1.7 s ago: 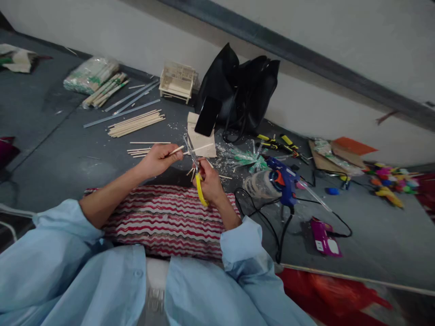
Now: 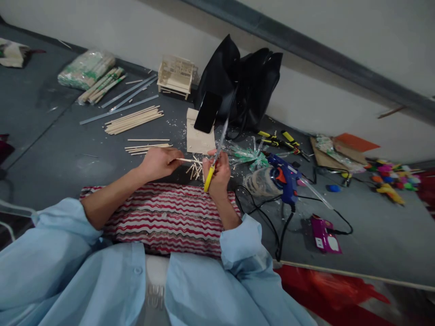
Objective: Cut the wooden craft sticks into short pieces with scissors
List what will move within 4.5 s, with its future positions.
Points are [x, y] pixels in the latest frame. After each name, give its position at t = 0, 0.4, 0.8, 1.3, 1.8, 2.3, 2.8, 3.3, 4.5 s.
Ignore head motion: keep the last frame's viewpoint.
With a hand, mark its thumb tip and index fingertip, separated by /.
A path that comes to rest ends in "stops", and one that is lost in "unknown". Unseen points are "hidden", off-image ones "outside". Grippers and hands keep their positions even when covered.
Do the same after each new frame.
yellow and red handled scissors: [216, 158] [226, 157] [204, 160] [196, 166] [197, 166] [206, 159] stops
thin wooden stick: [186, 160] [179, 147] [182, 145] [172, 139] [164, 133] [157, 129] hidden hidden hidden
left hand: [182, 159]/[182, 161] [182, 150]/[179, 154] [184, 148]/[187, 145] [183, 154]/[180, 158] [182, 154]/[177, 161] [158, 132]/[158, 130] [151, 134]/[152, 136] [133, 128]/[129, 127] [177, 144]/[173, 141]
right hand: [205, 158]/[207, 154] [211, 157]/[212, 152] [195, 163]/[199, 151] [190, 169]/[190, 153] [191, 169]/[189, 153] [198, 161]/[201, 154] stops

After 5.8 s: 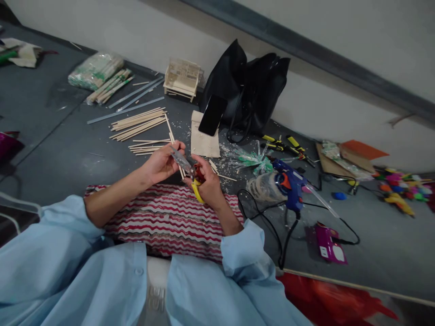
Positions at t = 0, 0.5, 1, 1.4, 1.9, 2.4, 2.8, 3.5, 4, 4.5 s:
yellow and red handled scissors: [190, 172] [190, 171] [189, 171] [188, 171] [192, 171] [213, 162] [206, 164] [200, 166] stops
thin wooden stick: [174, 144] [175, 144] [174, 143] [173, 142] [169, 135] [174, 134] [191, 138] [194, 149] stops
left hand: [181, 140]/[183, 147] [182, 140]/[183, 149] [177, 135]/[182, 149] [178, 135]/[181, 150] [177, 131]/[175, 148] [181, 133]/[174, 150] [190, 151]/[175, 161] [187, 157]/[181, 164] [188, 156]/[180, 161] [187, 155]/[180, 160]
right hand: [185, 178]/[190, 155] [183, 178]/[190, 156] [184, 178]/[189, 156] [183, 179]/[188, 158] [185, 178]/[188, 161] [201, 164]/[204, 150] [197, 165]/[198, 153] [193, 171]/[194, 156] [201, 175]/[195, 162] [200, 176]/[197, 161]

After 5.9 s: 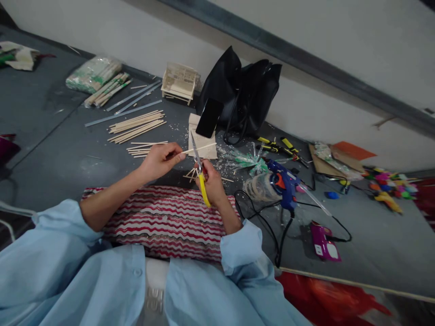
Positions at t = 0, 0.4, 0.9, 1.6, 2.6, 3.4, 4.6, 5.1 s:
yellow and red handled scissors: [199, 167] [199, 167] [199, 167] [211, 164] [222, 164] [203, 168] [208, 164] [208, 163]
short wooden stick: hidden hidden [182, 151] [168, 133] hidden [178, 151] hidden hidden
thin wooden stick: [193, 150] [194, 151] [194, 151] [181, 129] [183, 160] [186, 153] [154, 130] hidden
left hand: [186, 154]/[180, 158] [185, 155]/[179, 160] [185, 153]/[179, 157] [172, 137]/[167, 143] [186, 161]/[181, 163] [186, 156]/[187, 153] [149, 134]/[151, 138] [139, 134]/[132, 135]
right hand: [197, 179]/[194, 166] [198, 180]/[194, 162] [199, 178]/[195, 165] [201, 171]/[203, 155] [211, 163]/[213, 157] [196, 170]/[197, 157] [202, 165]/[205, 156] [202, 166]/[204, 156]

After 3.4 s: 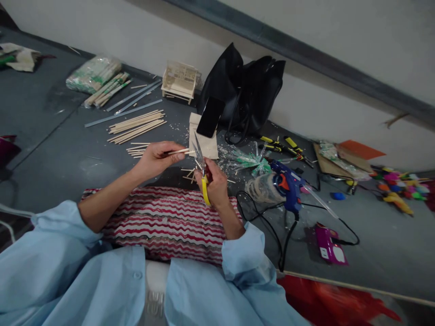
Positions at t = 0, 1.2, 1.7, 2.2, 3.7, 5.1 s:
yellow and red handled scissors: [203, 168] [209, 164] [209, 164] [210, 163] [192, 173] [187, 173]
short wooden stick: [178, 151] hidden hidden [136, 118] hidden [172, 156]
thin wooden stick: [186, 153] [154, 130] hidden hidden hidden hidden
thin wooden stick: hidden hidden hidden [144, 102] [167, 144] [170, 146]
left hand: [186, 157]/[187, 153] [149, 134]/[151, 138] [139, 134]/[132, 136] [148, 113]/[148, 117] [170, 135]/[175, 146] [178, 144]/[179, 149]
right hand: [196, 171]/[197, 158] [203, 166]/[206, 156] [203, 166]/[204, 156] [203, 165]/[206, 156] [182, 177]/[187, 163] [179, 179]/[183, 166]

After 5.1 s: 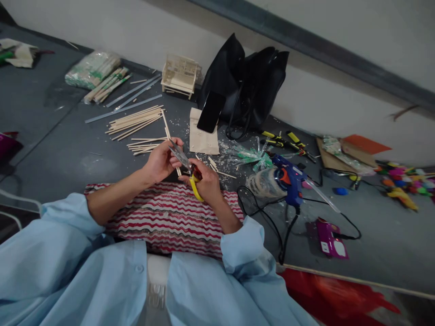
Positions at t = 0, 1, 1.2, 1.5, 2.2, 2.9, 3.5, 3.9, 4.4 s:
yellow and red handled scissors: [188, 168] [204, 163] [199, 164] [199, 165] [200, 164] [199, 164] [199, 164] [201, 164] [224, 159]
short wooden stick: [173, 151] hidden hidden hidden hidden [180, 148] [180, 148] [180, 145] hidden
thin wooden stick: [171, 141] [190, 138] [194, 147] [194, 147] [196, 147] [197, 147] [197, 147] [197, 144] [188, 158]
left hand: [178, 139]/[180, 144] [184, 150]/[181, 158] [186, 155]/[182, 160] [186, 157]/[181, 160] [187, 152]/[183, 155] [187, 151]/[181, 154] [187, 151]/[179, 156] [183, 147]/[177, 154] [186, 160]/[182, 162]
right hand: [180, 175]/[184, 161] [195, 165]/[198, 153] [191, 169]/[194, 153] [191, 170]/[193, 155] [199, 175]/[195, 159] [199, 176]/[194, 161] [198, 177]/[195, 161] [198, 176]/[197, 156] [205, 160]/[212, 154]

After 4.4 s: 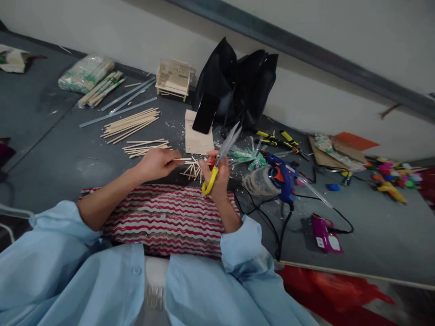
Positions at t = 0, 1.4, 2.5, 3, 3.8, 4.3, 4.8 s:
yellow and red handled scissors: [219, 159] [203, 160] [199, 162] [213, 158] [196, 167] stops
left hand: [181, 161]/[178, 164] [180, 163]/[177, 165] [178, 166]/[175, 168] [184, 157]/[180, 162] [183, 156]/[183, 156] [183, 156]/[182, 158] [182, 154]/[184, 154]
right hand: [201, 160]/[207, 155] [199, 162]/[201, 155] [195, 166]/[194, 159] [204, 159]/[206, 154] [191, 169]/[191, 154] [190, 170]/[190, 154] [195, 167]/[193, 157]

